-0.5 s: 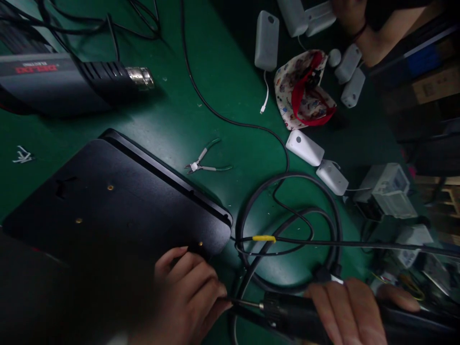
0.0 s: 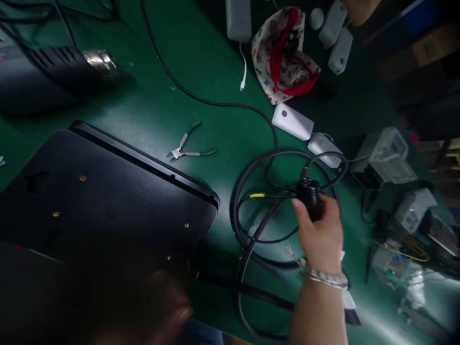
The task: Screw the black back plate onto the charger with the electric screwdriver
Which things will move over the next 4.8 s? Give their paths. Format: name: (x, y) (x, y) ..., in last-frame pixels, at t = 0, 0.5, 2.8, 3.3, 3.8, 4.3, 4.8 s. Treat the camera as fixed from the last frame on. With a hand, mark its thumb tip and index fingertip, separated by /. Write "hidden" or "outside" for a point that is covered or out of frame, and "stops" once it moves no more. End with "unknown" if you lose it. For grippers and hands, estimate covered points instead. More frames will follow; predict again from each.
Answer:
black and grey charger with back plate: (97, 206) (97, 206) (55, 236) (15, 263) (170, 147) (299, 203) (233, 214)
black electric screwdriver: (310, 203) (293, 213) (291, 219) stops
right hand: (294, 202)/(311, 198) (301, 227)/(308, 214) outside outside unknown

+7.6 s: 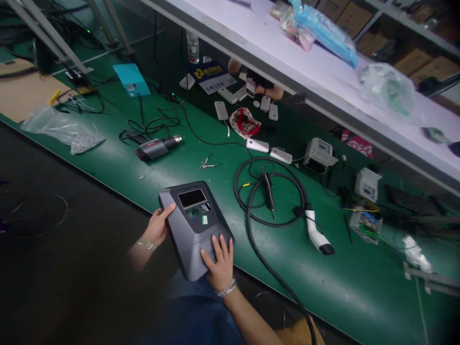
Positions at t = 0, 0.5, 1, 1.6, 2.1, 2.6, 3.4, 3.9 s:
black and grey charger with back plate: (196, 226) (198, 213) (195, 214) (192, 215) (188, 218) (186, 219) (195, 217) (230, 204)
left hand: (179, 208)/(175, 207) (192, 233)/(186, 230) (195, 252)/(183, 230) (193, 251)/(181, 234) (182, 258)/(165, 240) (178, 257)/(172, 246) (205, 248)/(192, 247) (217, 238)/(212, 224)
right hand: (211, 260)/(200, 251) (208, 247)/(202, 234) (209, 244)/(206, 228) (208, 244)/(205, 229) (207, 247)/(203, 232) (205, 250)/(202, 234) (207, 247)/(212, 234) (240, 228)/(259, 218)

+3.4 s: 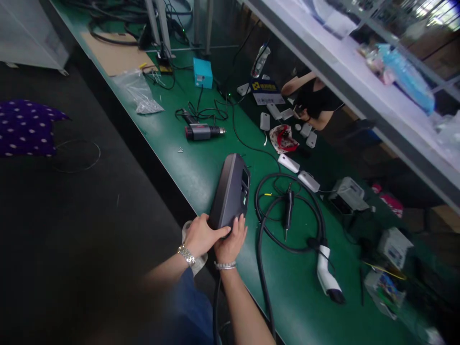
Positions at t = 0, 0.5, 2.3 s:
black and grey charger with back plate: (231, 195) (266, 196) (216, 167)
left hand: (228, 228)/(213, 224) (247, 221)/(242, 209) (210, 145)/(199, 140)
right hand: (224, 231)/(236, 219) (265, 225)/(283, 224) (286, 193)/(296, 198)

